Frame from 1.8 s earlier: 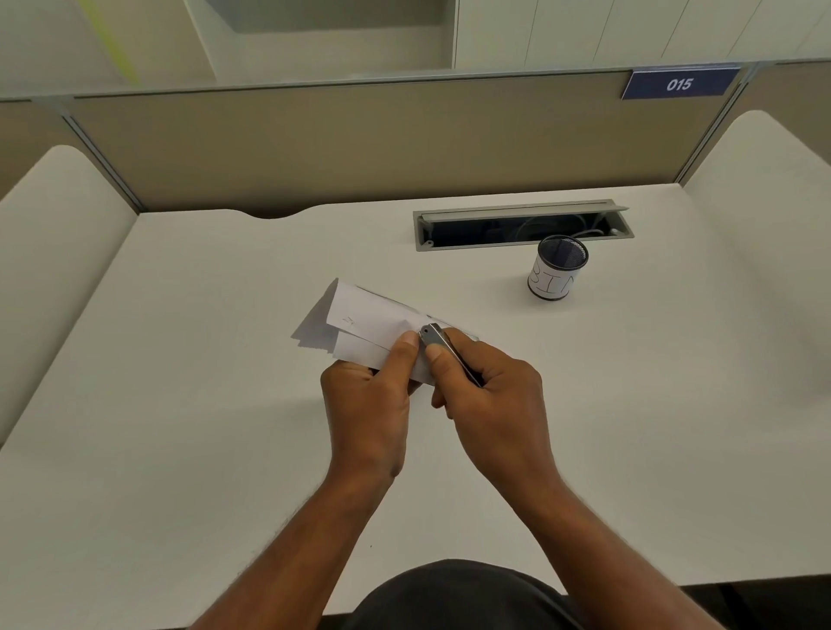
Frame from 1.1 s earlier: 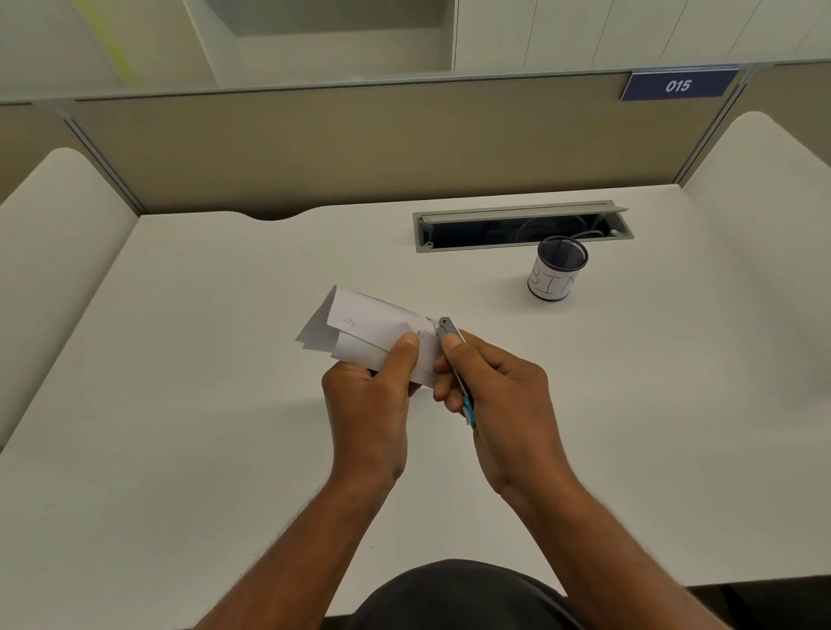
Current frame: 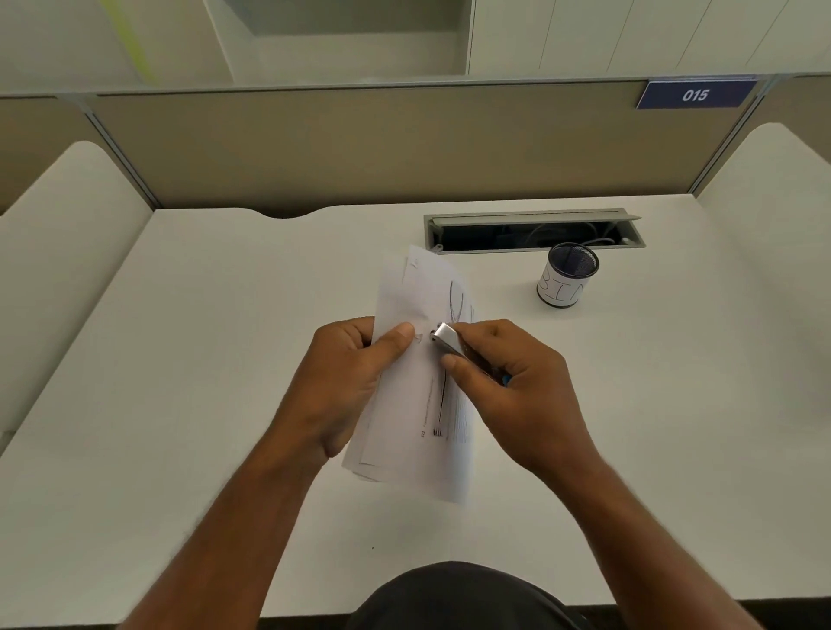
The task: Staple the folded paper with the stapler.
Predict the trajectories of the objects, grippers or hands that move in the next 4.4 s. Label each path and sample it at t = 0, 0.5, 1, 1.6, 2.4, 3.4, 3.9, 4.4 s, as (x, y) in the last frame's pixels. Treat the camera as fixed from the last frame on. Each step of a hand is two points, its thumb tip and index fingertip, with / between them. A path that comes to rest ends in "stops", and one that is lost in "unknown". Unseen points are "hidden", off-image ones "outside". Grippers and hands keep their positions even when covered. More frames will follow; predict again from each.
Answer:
stack of printed white paper sheets: (415, 377) (408, 379) (416, 365) (417, 353) (419, 364) (418, 363) (417, 368) (417, 371)
small silver and blue stapler: (467, 355) (458, 359) (461, 359) (451, 363) (444, 359) (449, 363) (446, 362) (444, 354)
left hand: (407, 327)/(421, 339) (409, 321)/(414, 348) (411, 308)/(418, 340) (409, 319)/(426, 348) (404, 319)/(408, 365) (404, 320)/(414, 361) (403, 321)/(409, 368) (403, 320)/(411, 358)

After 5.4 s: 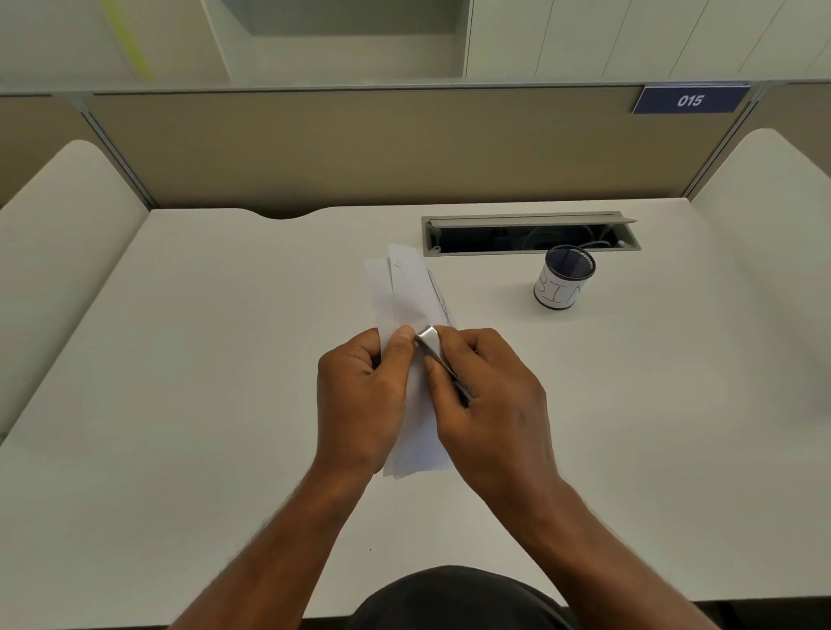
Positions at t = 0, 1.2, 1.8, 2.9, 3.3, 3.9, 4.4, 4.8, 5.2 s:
stack of printed white paper sheets: (415, 366) (417, 362) (415, 364) (407, 341) (466, 362) (493, 398) (423, 363) (418, 373) (424, 379)
small silver and blue stapler: (445, 364) (445, 362) (460, 358) (486, 426) (560, 295) (550, 243) (480, 344) (464, 383) (463, 376)
left hand: (403, 322)/(410, 362) (404, 323)/(409, 374) (411, 326)/(422, 340) (384, 326)/(385, 319) (361, 288)/(306, 280) (410, 337)/(416, 340) (398, 334)/(407, 332) (397, 325)/(407, 341) (404, 322)/(414, 343)
right hand: (435, 359)/(434, 327) (438, 357)/(441, 328) (434, 355)/(440, 316) (477, 389)/(483, 391) (524, 286)/(546, 300) (511, 255)/(521, 256) (465, 347)/(453, 350) (441, 384)/(437, 366) (450, 381)/(443, 352)

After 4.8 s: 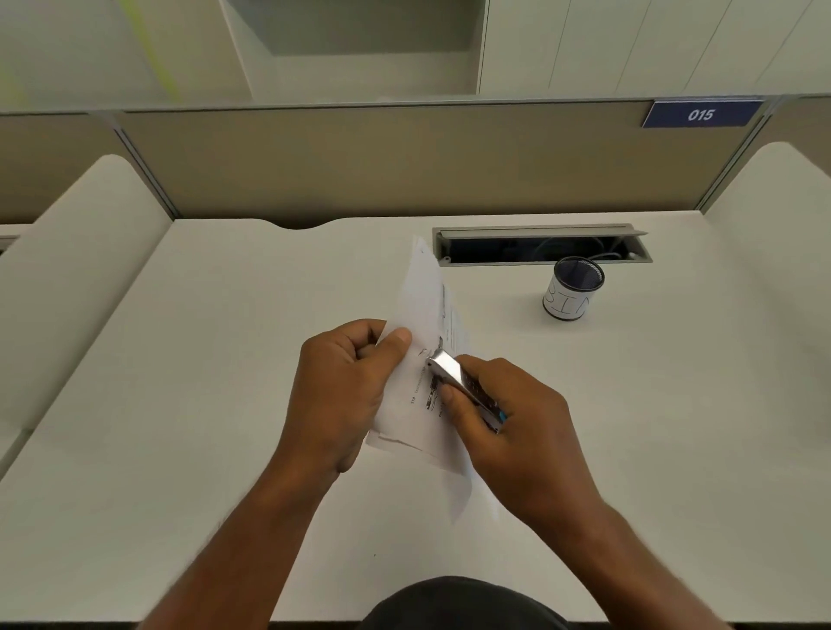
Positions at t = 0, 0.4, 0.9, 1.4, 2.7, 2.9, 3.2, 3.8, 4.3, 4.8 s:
stack of printed white paper sheets: (422, 377) (428, 383) (431, 369) (427, 388) (441, 362) (436, 362) (431, 399) (433, 382) (442, 385) (449, 372)
small silver and blue stapler: (466, 387) (466, 380) (466, 367) (464, 379) (478, 360) (476, 349) (457, 357) (470, 343) (493, 322) (552, 290)
left hand: (403, 330)/(412, 346) (410, 327)/(419, 348) (415, 326)/(424, 340) (412, 329)/(422, 340) (422, 340)/(422, 327) (428, 343)/(425, 327) (421, 341)/(425, 330) (425, 337)/(421, 317) (439, 344)/(421, 314) (422, 341)/(423, 324)
right hand: (444, 388)/(440, 370) (453, 385)/(447, 357) (454, 369)/(447, 361) (451, 380)/(443, 361) (456, 360)/(449, 348) (447, 354)/(447, 331) (439, 368)/(435, 341) (444, 349)/(449, 330) (458, 331)/(465, 323) (531, 291)/(532, 286)

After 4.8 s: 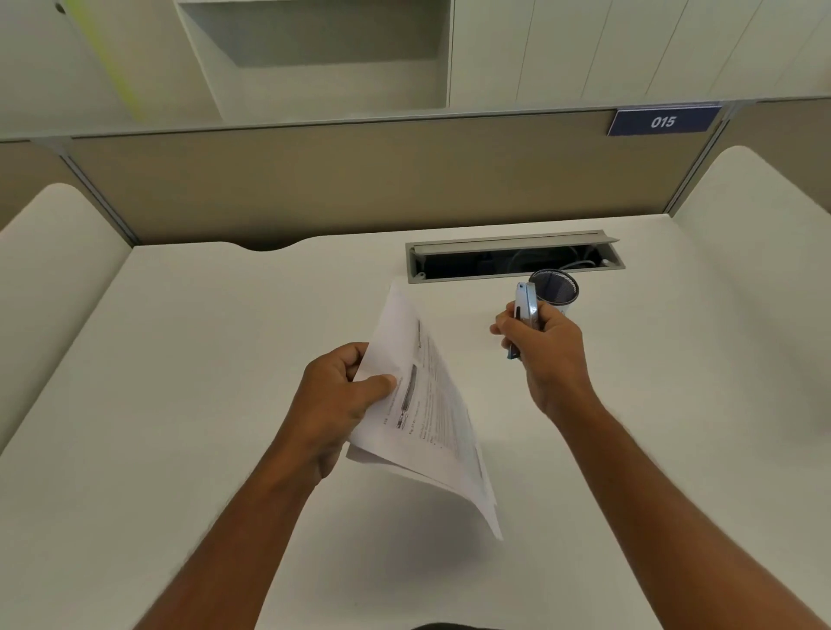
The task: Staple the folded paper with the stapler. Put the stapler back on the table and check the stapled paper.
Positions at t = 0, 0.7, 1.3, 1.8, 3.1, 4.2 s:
stack of printed white paper sheets: (422, 409) (440, 397) (435, 403) (426, 396) (416, 373) (419, 383)
small silver and blue stapler: (525, 313) (573, 260) (544, 299) (541, 395) hidden (546, 416)
left hand: (392, 378)/(392, 360) (385, 369)/(387, 353) (381, 369)/(386, 351) (377, 356)/(399, 340) (348, 359)/(345, 340) (368, 381)/(372, 367)
right hand: (504, 316)/(504, 310) (563, 277)/(563, 279) (543, 306)/(542, 331) (543, 402)/(547, 412) (472, 351)/(469, 333) (459, 384)/(459, 353)

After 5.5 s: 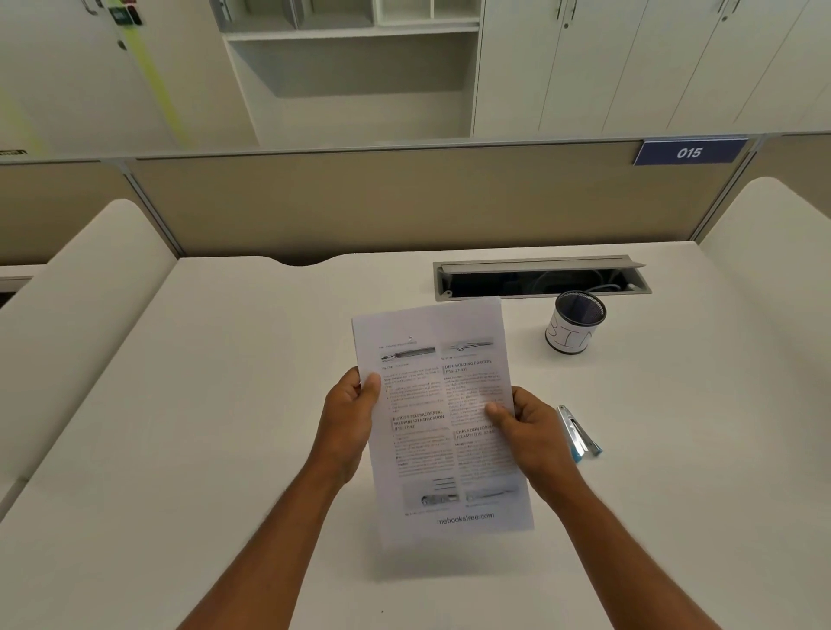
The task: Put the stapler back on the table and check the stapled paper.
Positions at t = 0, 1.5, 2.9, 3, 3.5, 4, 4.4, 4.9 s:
stack of printed white paper sheets: (441, 418) (447, 394) (406, 440) (408, 442) (410, 442) (410, 442) (412, 440) (414, 434)
small silver and blue stapler: (576, 435) (576, 435) (533, 375) (528, 365) (522, 387) (520, 384) (514, 381) (490, 371)
left hand: (373, 376)/(391, 370) (378, 376)/(398, 372) (397, 372)/(416, 345) (399, 372)/(418, 346) (401, 376)/(425, 354) (405, 379)/(430, 349) (411, 376)/(435, 350) (423, 378)/(444, 343)
right hand: (490, 403)/(484, 402) (488, 412)/(482, 393) (552, 375)/(543, 373) (547, 375)/(531, 373) (530, 388)/(503, 372) (525, 367)/(494, 366) (504, 365)/(489, 367) (471, 377)/(465, 367)

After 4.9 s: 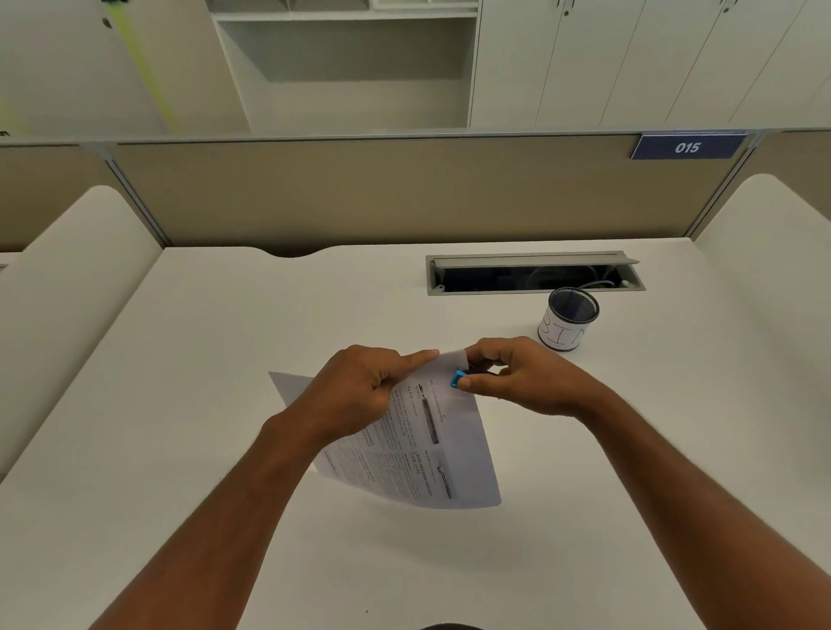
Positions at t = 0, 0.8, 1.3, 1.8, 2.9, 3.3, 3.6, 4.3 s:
stack of printed white paper sheets: (400, 435) (395, 432) (395, 437) (396, 424) (431, 373) (432, 380) (432, 371) (431, 434)
small silver and blue stapler: (478, 374) (481, 369) (480, 371) (505, 367) (550, 421) stops
left hand: (410, 377)/(433, 342) (408, 372)/(439, 343) (407, 375)/(438, 347) (391, 361)/(418, 329) (364, 349)/(378, 349) (353, 338)/(369, 339) (364, 332)/(357, 321) (380, 454)/(379, 440)
right hand: (460, 377)/(454, 366) (464, 371)/(453, 357) (463, 373)/(453, 368) (485, 351)/(477, 351) (519, 424)/(516, 364) (481, 401)/(476, 380) (482, 407)/(472, 397) (472, 438)/(477, 445)

